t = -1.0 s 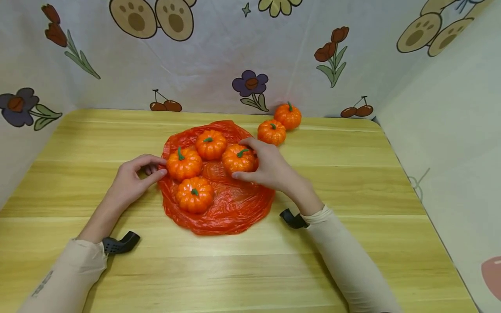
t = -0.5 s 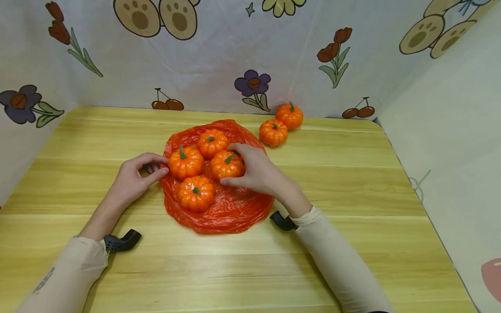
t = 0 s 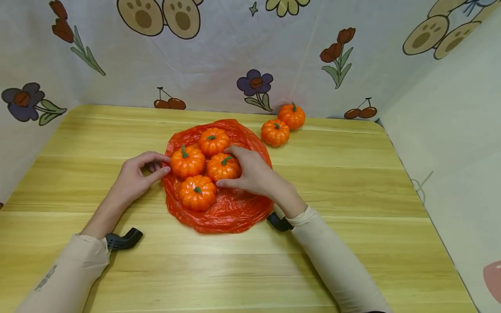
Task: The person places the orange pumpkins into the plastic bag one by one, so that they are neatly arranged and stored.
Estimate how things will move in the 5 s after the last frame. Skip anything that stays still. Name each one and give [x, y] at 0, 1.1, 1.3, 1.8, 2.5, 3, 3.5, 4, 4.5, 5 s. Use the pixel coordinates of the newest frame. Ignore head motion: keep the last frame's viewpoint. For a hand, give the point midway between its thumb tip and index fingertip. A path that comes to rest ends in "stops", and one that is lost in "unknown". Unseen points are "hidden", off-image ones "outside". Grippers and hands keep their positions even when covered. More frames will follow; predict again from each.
small orange pumpkin: [275, 133] [275, 133] [275, 133] [275, 133] [275, 133] [275, 133] [273, 134] [275, 134] [276, 132] [279, 146]
right hand: [223, 168] [244, 142] [252, 133] [287, 119] [286, 127] [280, 133] [280, 134] [282, 134] [283, 134] [286, 147]

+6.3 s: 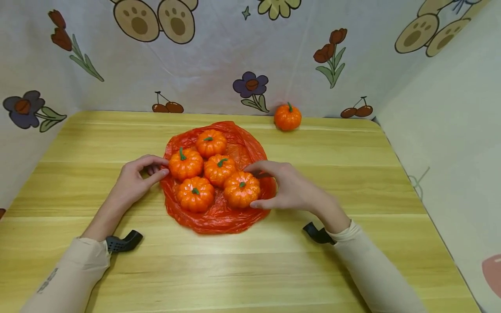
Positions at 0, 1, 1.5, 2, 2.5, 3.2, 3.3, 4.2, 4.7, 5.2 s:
small orange pumpkin: [242, 189] [233, 199] stops
right hand: [251, 190] [240, 200] [240, 199] [254, 177] [266, 154] [270, 123] [275, 114] [301, 104] [294, 113] [288, 119]

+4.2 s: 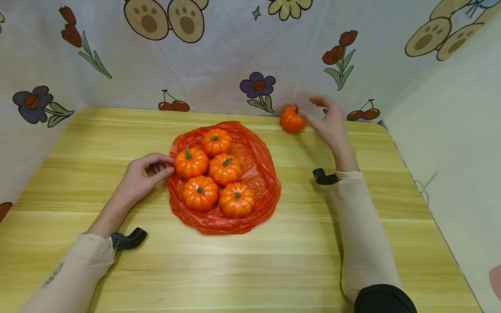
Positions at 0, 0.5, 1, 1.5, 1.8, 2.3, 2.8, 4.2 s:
small orange pumpkin: [294, 119] [294, 119] [289, 123] [289, 124] [288, 125] [281, 129] [266, 146] [255, 158]
right hand: [309, 105] [300, 114] [294, 120] [293, 121] [292, 121] [285, 126] [269, 144] [258, 152]

